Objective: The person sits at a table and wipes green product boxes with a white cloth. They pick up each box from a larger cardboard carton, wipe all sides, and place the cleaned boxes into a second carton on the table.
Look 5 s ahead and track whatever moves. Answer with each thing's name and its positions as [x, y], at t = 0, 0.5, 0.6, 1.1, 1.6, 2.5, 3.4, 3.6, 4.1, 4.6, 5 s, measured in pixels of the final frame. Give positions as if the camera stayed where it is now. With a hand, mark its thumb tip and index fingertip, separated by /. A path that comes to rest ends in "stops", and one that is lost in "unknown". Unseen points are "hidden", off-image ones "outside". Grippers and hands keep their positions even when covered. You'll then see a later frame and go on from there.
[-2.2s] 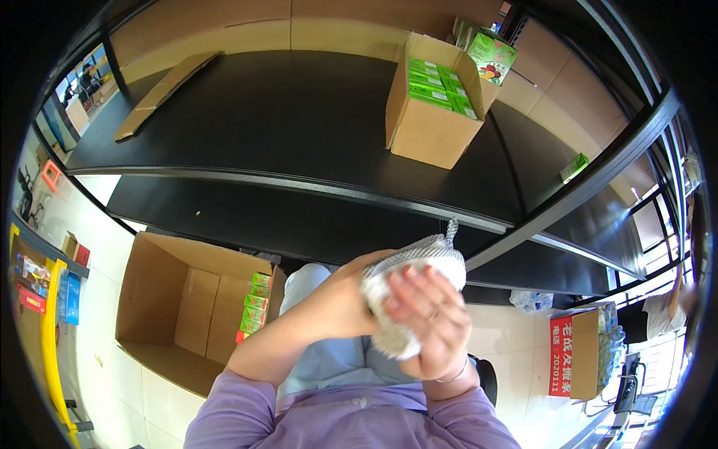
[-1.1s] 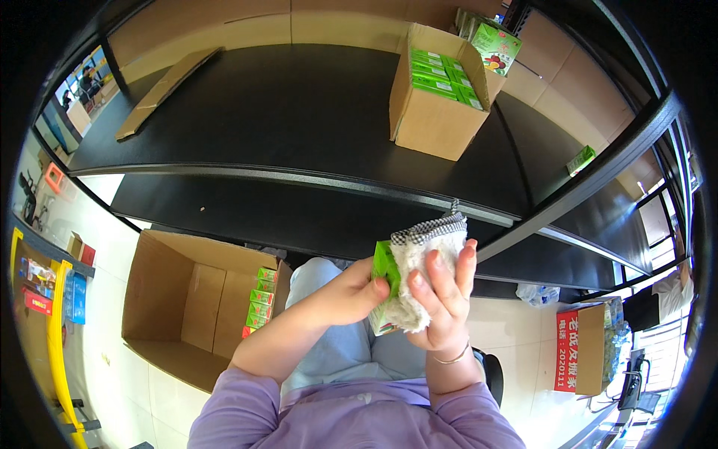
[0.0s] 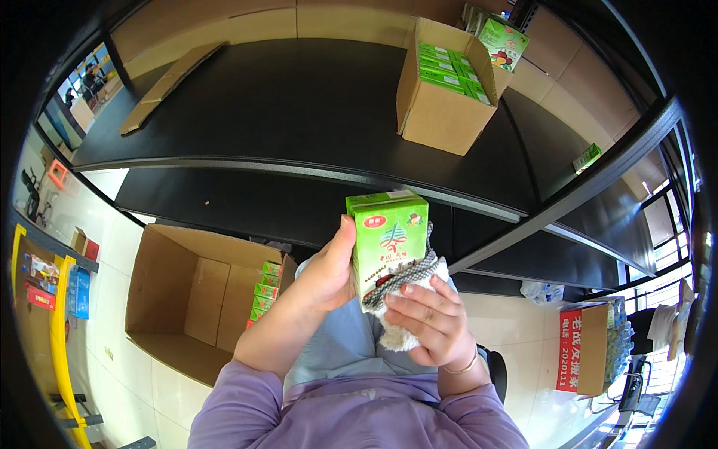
green juice box: [389, 247] [403, 273] [400, 274] [381, 274] [384, 259] [406, 267] [384, 275] [378, 271] [375, 270] [387, 294] [394, 280]
white cloth with checkered trim: [408, 299] [449, 272] [443, 274] [408, 276] [381, 326] [399, 314] [397, 309] [396, 321] [391, 326] [424, 309] [428, 290]
left hand: [333, 210]/[401, 212] [376, 269]/[415, 243] [378, 265]/[418, 244] [364, 225]/[403, 228] [339, 200]/[400, 226] [377, 228]/[411, 241] [364, 228]/[419, 241] [340, 214]/[407, 230] [328, 217]/[411, 232] [364, 257]/[422, 245] [381, 247]/[405, 231]
right hand: [410, 333]/[391, 313] [438, 295]/[434, 264] [438, 297]/[428, 268] [402, 310]/[393, 284] [383, 363]/[368, 344] [403, 336]/[395, 317] [402, 326]/[386, 313] [398, 339]/[385, 330] [393, 341]/[386, 333] [425, 314]/[420, 299] [432, 300]/[429, 282]

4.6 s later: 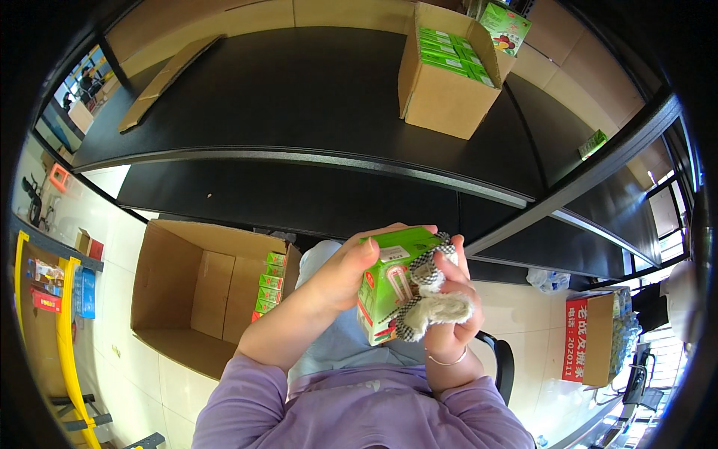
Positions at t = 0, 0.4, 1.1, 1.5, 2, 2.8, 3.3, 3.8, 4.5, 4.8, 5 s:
green juice box: [393, 281] [400, 267] [390, 272] [378, 255] [377, 246] [372, 241] [379, 287] [382, 303] [401, 295] [429, 282] [438, 276]
white cloth with checkered trim: [431, 296] [435, 277] [435, 264] [405, 305] [402, 308] [386, 301] [430, 303] [425, 311] [432, 305] [460, 286] [468, 282]
left hand: [368, 242]/[429, 231] [386, 232]/[411, 216] [374, 215]/[402, 223] [336, 196]/[387, 207] [336, 190]/[389, 203] [333, 202]/[374, 206] [331, 216]/[403, 230] [325, 244]/[404, 256] [381, 231]/[416, 224] [404, 236]/[413, 213] [420, 290]/[416, 213]
right hand: [432, 302]/[427, 286] [440, 287]/[436, 268] [427, 291]/[422, 254] [397, 328]/[394, 311] [382, 332]/[388, 320] [378, 323]/[374, 319] [401, 315]/[429, 303] [404, 328]/[406, 290] [396, 336]/[422, 259] [436, 306]/[451, 246] [446, 298]/[458, 241]

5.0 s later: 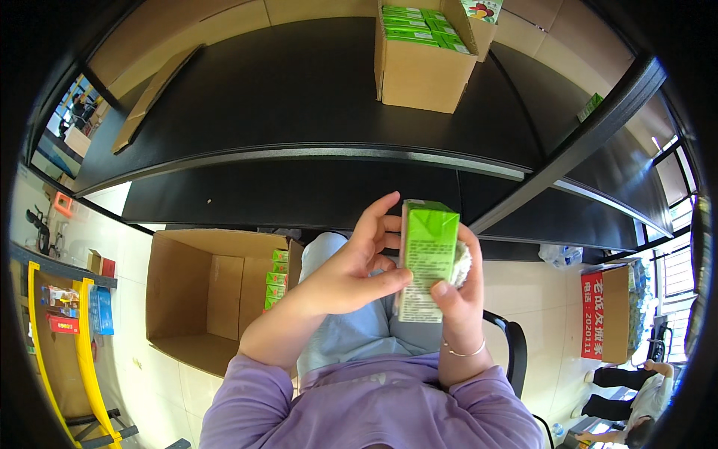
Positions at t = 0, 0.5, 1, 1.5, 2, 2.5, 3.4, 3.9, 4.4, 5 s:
green juice box: [427, 260] [414, 269] [401, 268] [396, 267] [396, 268] [409, 288] [425, 286] [404, 272] [412, 268] [413, 271]
white cloth with checkered trim: [461, 265] [449, 269] [436, 270] [431, 269] [431, 275] [452, 283] [467, 300] [459, 286] stops
left hand: [409, 277]/[400, 196] [400, 283]/[399, 201] [399, 283]/[395, 202] [398, 279]/[394, 202] [406, 282]/[399, 200] [398, 345]/[426, 233] [398, 312]/[418, 246] [386, 297]/[396, 238] [392, 295]/[404, 235] [396, 294]/[406, 238]
right hand: [437, 285]/[448, 222] [432, 287]/[436, 227] [406, 292]/[428, 226] [399, 294]/[423, 227] [402, 298]/[428, 231] [433, 298]/[422, 237] [413, 304]/[446, 253] [422, 301]/[446, 240] [423, 295]/[443, 243] [423, 295]/[442, 246]

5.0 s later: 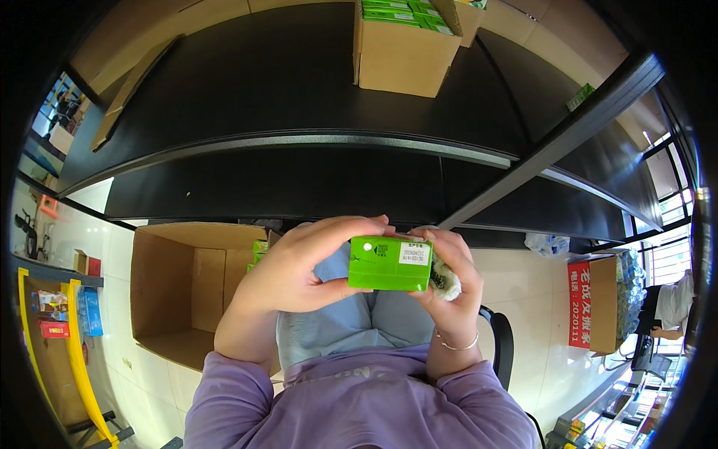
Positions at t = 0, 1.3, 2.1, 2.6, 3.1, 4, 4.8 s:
green juice box: [389, 264] [445, 117] outside outside outside outside hidden
white cloth with checkered trim: [444, 278] [511, 151] outside outside outside [496, 10] [468, 93]
left hand: [372, 288]/[381, 229] [399, 161]/[446, 131] outside outside outside outside [178, 310]/[178, 307]
right hand: [401, 288]/[421, 236] [484, 170]/[493, 140] outside outside outside outside [454, 194]/[453, 184]

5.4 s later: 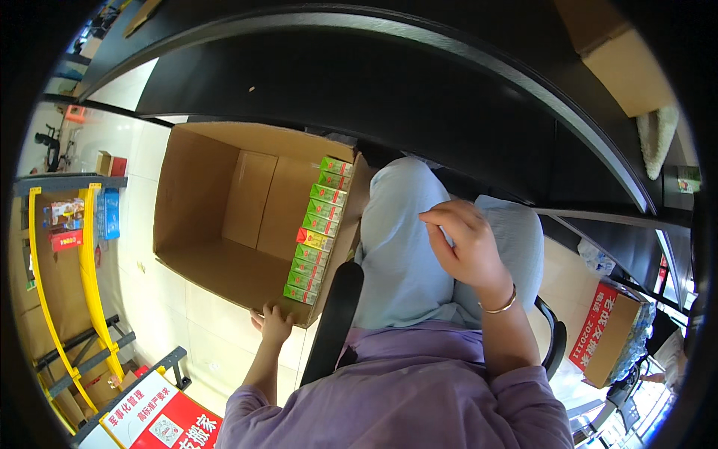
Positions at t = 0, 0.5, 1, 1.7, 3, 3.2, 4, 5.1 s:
green juice box: [328, 195] [328, 195] [329, 197] [316, 183] [478, 254] [519, 276] [592, 282] [592, 281]
left hand: [292, 317]/[277, 308] [324, 248]/[304, 230] [330, 199]/[323, 199] [300, 186]/[301, 185] [435, 246]/[445, 212] [472, 262]/[494, 238] [545, 265]/[579, 253] [547, 261]/[577, 230]
right hand: [434, 225]/[430, 220] [338, 220]/[332, 208] [339, 206]/[338, 194] [326, 198]/[331, 183] [464, 249]/[480, 219] [501, 258]/[521, 242] [569, 262]/[599, 260] [573, 259]/[609, 250]

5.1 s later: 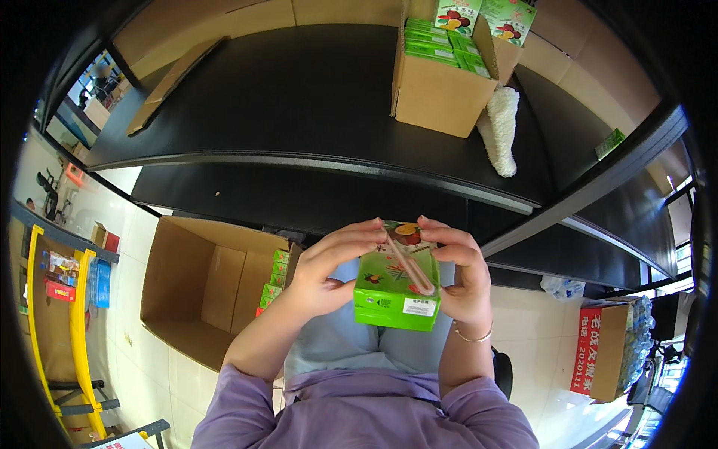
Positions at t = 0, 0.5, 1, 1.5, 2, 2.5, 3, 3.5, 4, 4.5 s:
white cloth with checkered trim: [499, 129] [499, 129] [499, 129] [499, 129] [499, 129] [496, 126] [506, 197] [454, 252] [428, 257] [426, 250]
green juice box: [398, 278] [423, 165] [424, 119] stops
left hand: [378, 280]/[377, 246] [395, 191]/[389, 144] [406, 139]/[399, 110] [402, 145]/[396, 110] [355, 139]/[359, 136] [480, 195]/[481, 161] [493, 233]/[496, 189] [449, 235]/[470, 216] [425, 228]/[430, 222] [412, 246]/[414, 236]
right hand: [415, 275]/[433, 253] [432, 195]/[456, 163] [429, 150]/[446, 127] [430, 153]/[449, 132] [489, 159]/[509, 147] [496, 161]/[509, 147] [471, 235]/[487, 221] [507, 261]/[504, 205] [457, 251]/[446, 228] [442, 257]/[439, 229]

